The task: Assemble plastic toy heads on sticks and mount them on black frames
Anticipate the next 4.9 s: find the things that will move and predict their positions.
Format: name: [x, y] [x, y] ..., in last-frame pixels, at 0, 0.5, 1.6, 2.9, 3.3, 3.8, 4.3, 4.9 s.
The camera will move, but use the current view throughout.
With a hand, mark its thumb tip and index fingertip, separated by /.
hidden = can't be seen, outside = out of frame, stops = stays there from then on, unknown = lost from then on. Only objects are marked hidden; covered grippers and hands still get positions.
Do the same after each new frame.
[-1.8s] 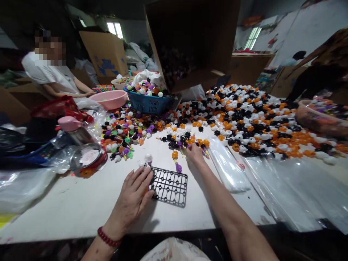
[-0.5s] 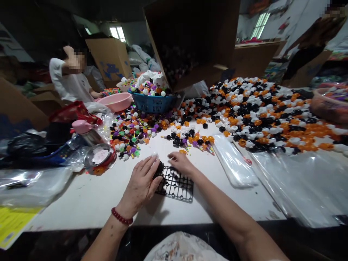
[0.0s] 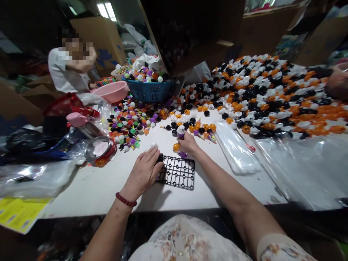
black plastic grid frame: [175, 172] [174, 172] [176, 173] [171, 167] [170, 169] stops
white eyeball toy on purple stick: [181, 133] [168, 145] [156, 147] stops
black-headed toy on stick: hidden hidden [180, 145] [170, 170] [160, 176] [154, 173] stops
orange pumpkin head: [177, 148] [177, 148] [177, 148] [177, 148] [177, 148] [177, 148] [177, 165] [176, 186]
stick with purple collar: [183, 154] [183, 154] [183, 154] [183, 154] [183, 154] [168, 147] [158, 142] [183, 194]
left hand: [160, 164]/[162, 152] [160, 165]/[163, 153] [184, 193]/[187, 179] [165, 190]/[166, 180] [162, 191]/[166, 180] [164, 188]/[164, 177] [163, 189]/[161, 178] [181, 188]/[175, 173]
right hand: [178, 140]/[178, 137] [165, 151]/[165, 149] [178, 142]/[175, 140] [164, 176]/[167, 174] [167, 179]/[163, 178] [170, 149]/[172, 146] [162, 144]/[163, 138] [179, 189]/[177, 174]

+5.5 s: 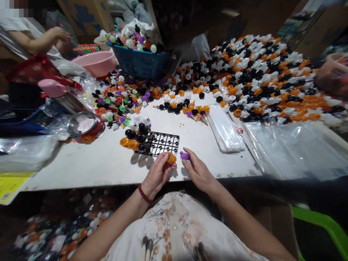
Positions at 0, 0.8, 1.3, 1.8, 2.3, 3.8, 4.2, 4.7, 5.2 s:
orange pumpkin head: [171, 159] [172, 166] [172, 166] [160, 149] hidden hidden hidden hidden hidden
stick with purple collar: [184, 156] [180, 165] [180, 164] [165, 147] [148, 142] [148, 145] stops
pumpkin toy on purple stick: hidden hidden hidden hidden hidden [188, 112] [188, 112] [187, 111] [158, 133]
left hand: [169, 154]/[170, 154] [171, 156]/[171, 165] [174, 162]/[175, 162] [160, 167]/[161, 172] [142, 151]/[144, 135] [144, 145]/[149, 135] stops
right hand: [182, 161]/[181, 148] [180, 167]/[181, 165] [179, 166]/[177, 163] [170, 142]/[169, 138] [147, 138]/[140, 133] [193, 122]/[191, 123] [191, 126]/[192, 127] [188, 116]/[189, 118] [155, 144]/[156, 143]

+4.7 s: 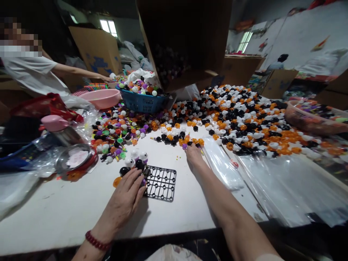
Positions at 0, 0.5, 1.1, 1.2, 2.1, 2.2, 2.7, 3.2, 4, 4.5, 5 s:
black plastic grid frame: [156, 183] [155, 187] [156, 182] [157, 182] [158, 178] [157, 177] [157, 180] [157, 182] [161, 179] [161, 181] [157, 182]
pumpkin toy on purple stick: [184, 146] [156, 171] [151, 173] [152, 173] [151, 183] [151, 183] [150, 181] [149, 178] hidden hidden hidden
pumpkin toy on black-collared stick: hidden hidden hidden hidden hidden hidden hidden hidden [162, 168] [150, 170] [150, 169]
left hand: [142, 187]/[146, 177] [143, 189]/[147, 177] [145, 189]/[150, 173] [145, 189]/[150, 173] [152, 186]/[155, 172] [152, 186]/[155, 172] [152, 183]/[155, 170] [150, 182]/[154, 169] [143, 175]/[149, 163] [147, 177]/[153, 161] [148, 177]/[151, 164]
right hand: [186, 150]/[187, 151] [152, 182]/[154, 180] [153, 181]/[150, 176] [154, 180]/[151, 176] [148, 187]/[144, 183] [149, 186]/[146, 183] [198, 150]/[198, 149] unknown

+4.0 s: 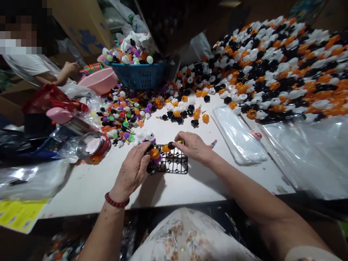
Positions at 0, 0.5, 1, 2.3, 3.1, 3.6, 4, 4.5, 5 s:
black plastic grid frame: [168, 159] [168, 161] [165, 161] [163, 159] [163, 160] [165, 162] [165, 161] [164, 164] [164, 168]
pumpkin toy on black-collared stick: [168, 148] [157, 150] [156, 149] hidden hidden hidden hidden hidden hidden
pumpkin toy on stick: hidden hidden hidden hidden [161, 126] [161, 136] [162, 143] [159, 143] [157, 145]
left hand: [148, 157]/[152, 144] [153, 158]/[156, 142] [155, 158]/[156, 145] [157, 158]/[155, 144] [157, 157]/[155, 144] [156, 157]/[155, 143] [156, 156]/[159, 148] [155, 156]/[155, 142] [154, 158]/[156, 143]
right hand: [174, 143]/[175, 143] [154, 145]/[156, 149] [155, 147]/[150, 143] [188, 120]/[183, 110] [177, 137]/[177, 136] unknown

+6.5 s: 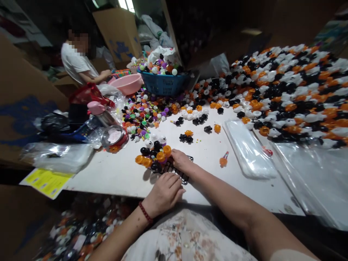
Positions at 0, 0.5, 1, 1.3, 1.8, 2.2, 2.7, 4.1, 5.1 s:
black plastic grid frame: [172, 168] [171, 168] [168, 165] [158, 158] [152, 153] stops
pumpkin toy on stick: [167, 151] [166, 150] [163, 149] [144, 141] stops
stick with orange collar: [223, 161] [223, 161] [223, 161] [223, 161] [218, 158] [212, 155] [209, 163] [205, 170] [202, 174]
black plastic toy head: hidden hidden hidden [190, 138] [190, 138] [189, 138] [190, 144] [198, 165] [199, 170]
left hand: [181, 190]/[184, 183] [179, 182]/[181, 175] [177, 179]/[180, 174] [165, 171]/[168, 166] [188, 148]/[189, 143] [191, 139]/[192, 135] [193, 146]/[192, 142] [195, 155]/[201, 160] [196, 160]/[196, 170]
right hand: [170, 159]/[167, 158] [168, 158]/[165, 157] [169, 157]/[165, 155] [201, 157]/[193, 150] [224, 159]/[217, 158] [216, 162]/[212, 157] [206, 165]/[204, 161] [203, 174]/[201, 168] [201, 177]/[203, 176]

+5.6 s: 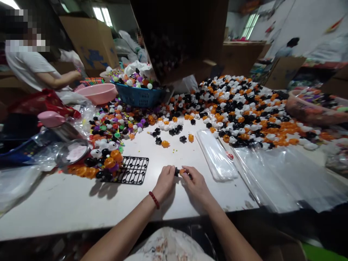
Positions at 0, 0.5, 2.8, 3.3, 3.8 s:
stick with orange collar: [183, 171] [186, 159] hidden hidden hidden
black plastic toy head: [177, 172] [182, 159] hidden hidden hidden
orange pumpkin head: [165, 144] [165, 142] hidden [159, 143] [168, 162]
handful of colorful toy sticks: hidden hidden [163, 126] [178, 146] [184, 171]
left hand: [174, 166]/[176, 173] [169, 148]/[170, 145] unknown
right hand: [184, 173]/[181, 168] [186, 161]/[183, 157] [163, 132]/[161, 128] [173, 142]/[172, 140] [178, 171]/[177, 167]

